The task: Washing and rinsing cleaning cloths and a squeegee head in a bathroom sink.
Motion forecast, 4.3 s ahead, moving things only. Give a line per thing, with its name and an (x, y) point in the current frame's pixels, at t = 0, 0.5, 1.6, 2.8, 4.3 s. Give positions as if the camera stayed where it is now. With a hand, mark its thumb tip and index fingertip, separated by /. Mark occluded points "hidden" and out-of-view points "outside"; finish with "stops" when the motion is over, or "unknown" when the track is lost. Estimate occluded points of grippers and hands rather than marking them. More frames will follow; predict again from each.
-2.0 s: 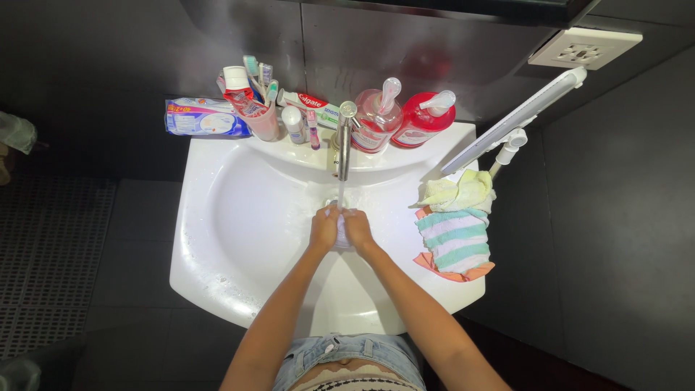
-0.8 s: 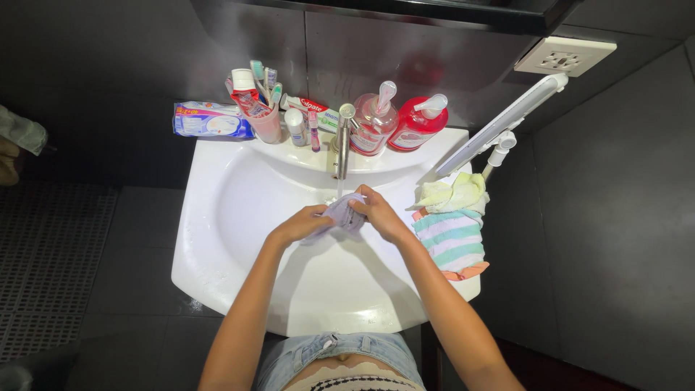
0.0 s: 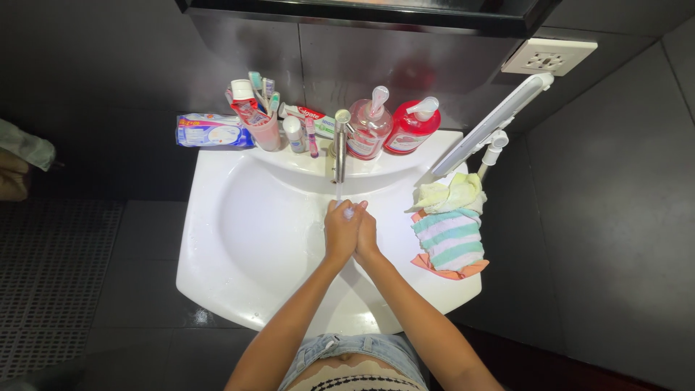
lavender cloth: (349, 213) (352, 220) (383, 153) (374, 153) (368, 210)
left hand: (364, 203)/(355, 217) (364, 212)/(362, 205) (377, 145)/(386, 141) (361, 139)/(372, 135) (371, 199)/(373, 196)
right hand: (355, 206)/(346, 211) (372, 192)/(368, 192) (367, 81)/(364, 85) (358, 90)/(358, 95) (402, 136)/(404, 136)

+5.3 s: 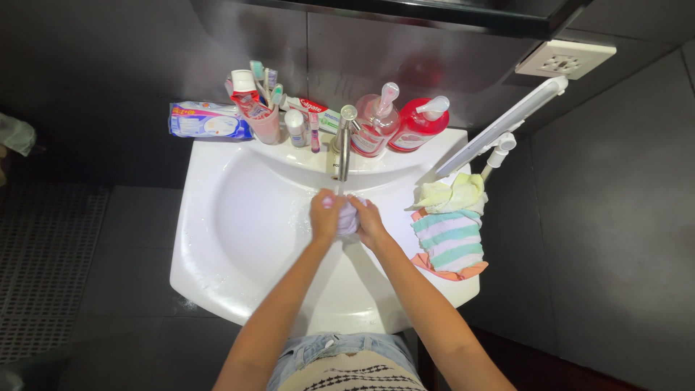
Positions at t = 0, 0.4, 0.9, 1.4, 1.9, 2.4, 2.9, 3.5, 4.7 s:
lavender cloth: (347, 216) (349, 219) (341, 209) (342, 215) (343, 210) (345, 217) (337, 213) (333, 210) (343, 200)
left hand: (342, 198)/(333, 197) (339, 194)/(340, 200) (333, 209)/(328, 207) (342, 225)/(337, 209) (336, 201)/(329, 195) (343, 195)/(343, 200) (323, 205)/(318, 212) (335, 182)/(347, 189) (344, 201)/(345, 194)
right hand: (350, 195)/(343, 197) (348, 197)/(343, 198) (344, 206)/(344, 200) (356, 211)/(356, 200) (356, 195)/(345, 196) (345, 201)/(336, 198) (348, 207)/(349, 194) (334, 215)/(337, 200) (345, 197)/(333, 198)

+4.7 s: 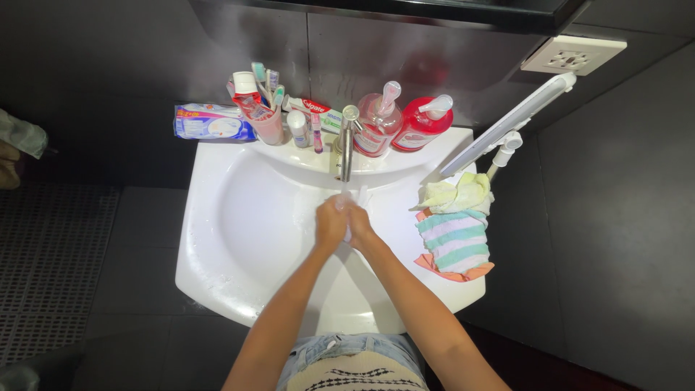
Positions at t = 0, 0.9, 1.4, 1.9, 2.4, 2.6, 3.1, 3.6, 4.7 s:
lavender cloth: (344, 204) (338, 207) (338, 211) (341, 205) (339, 219) (341, 217) (338, 218) (343, 214) (338, 213)
left hand: (345, 205)/(345, 198) (338, 195)/(336, 190) (328, 191)/(344, 198) (351, 201)/(351, 200) (332, 197)/(334, 196) (329, 204)/(342, 209) (337, 201)/(332, 202) (326, 194)/(338, 202) (323, 210)/(328, 202)
right hand: (346, 201)/(334, 202) (342, 214)/(343, 214) (344, 192)/(339, 195) (351, 197)/(336, 201) (344, 197)/(335, 206) (344, 196)/(337, 206) (352, 223)/(358, 217) (357, 196)/(350, 197) (339, 205)/(333, 208)

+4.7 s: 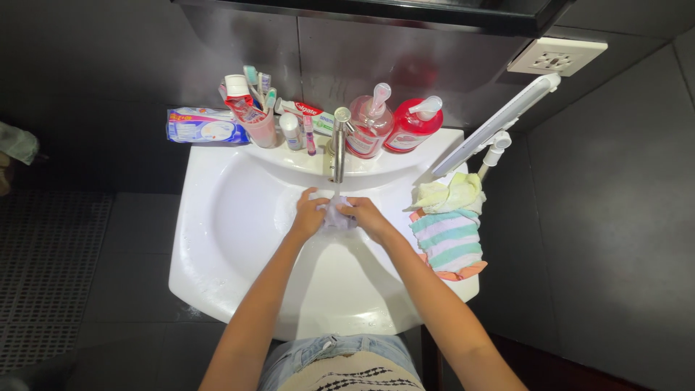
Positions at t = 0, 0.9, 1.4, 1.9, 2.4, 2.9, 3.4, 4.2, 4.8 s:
left hand: (323, 210)/(328, 201) (313, 211)/(312, 201) (327, 196)/(331, 197) (339, 195)/(338, 208) (321, 202)/(318, 196) (327, 216)/(326, 210) (344, 218)/(347, 202) (339, 206)/(342, 200) (333, 192)/(339, 199)
right hand: (339, 205)/(333, 207) (361, 196)/(359, 200) (355, 188)/(347, 188) (338, 200)/(328, 207) (346, 200)/(341, 198) (351, 210)/(345, 203) (347, 194)/(338, 196) (338, 223)/(340, 208) (344, 223)/(344, 188)

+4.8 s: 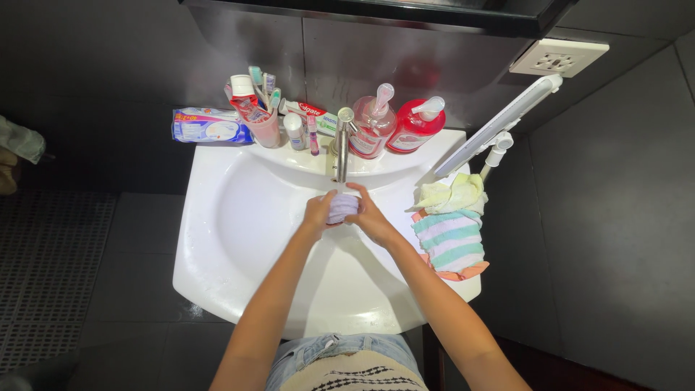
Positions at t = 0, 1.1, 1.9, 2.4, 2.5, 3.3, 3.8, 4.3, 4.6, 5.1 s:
lavender cloth: (343, 206) hidden (334, 228) (325, 231) (321, 235) (300, 218) (242, 246) (235, 254) (218, 257) (211, 267)
teal and white striped cloth: (451, 239) (451, 239) (451, 239) (451, 239) (451, 239) (451, 239) (451, 239) (451, 239) (451, 239) (446, 209)
left hand: (334, 190)/(339, 198) (349, 251)/(341, 238) (324, 238)/(322, 234) (327, 249)/(321, 237) (321, 245)/(318, 237) (293, 223)/(293, 217) (247, 259)/(238, 240) (237, 261)/(228, 243) (253, 252)/(231, 227) (391, 240)/(396, 230)
right hand: (345, 221)/(345, 187) (344, 222)/(336, 213) (339, 235)/(334, 218) (332, 225)/(330, 217) (325, 226)/(323, 217) (298, 222)/(305, 224) (259, 256)/(247, 235) (246, 257)/(235, 237) (264, 250)/(252, 223) (448, 223)/(455, 217)

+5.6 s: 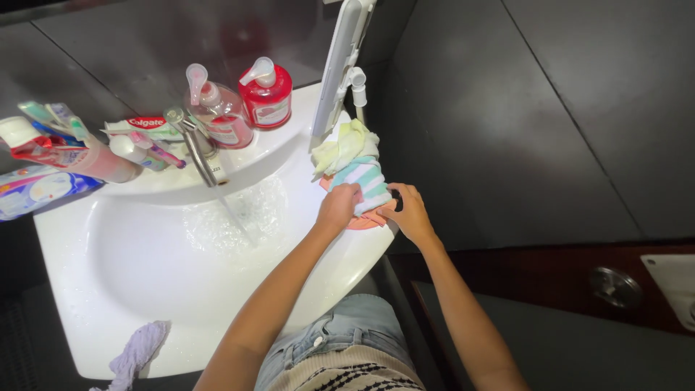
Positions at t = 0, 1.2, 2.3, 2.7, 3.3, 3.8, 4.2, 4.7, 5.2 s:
teal and white striped cloth: (364, 184) (225, 237) (234, 239) (219, 241) (224, 233) (217, 227) (209, 229) (214, 236) (220, 240)
left hand: (357, 198)/(356, 198) (224, 216)/(235, 218) (236, 208)/(246, 217) (219, 228)/(217, 214) (228, 210)/(232, 211) (237, 242)/(232, 209) (246, 250)/(238, 226) (247, 240)/(240, 217) (236, 242)/(238, 239)
right hand: (379, 213)/(389, 187) (240, 203)/(246, 209) (256, 214)/(247, 221) (238, 214)/(236, 217) (254, 227)/(243, 211) (254, 219)/(248, 212) (251, 218)/(237, 196) (248, 229)/(243, 219) (246, 243)/(241, 236)

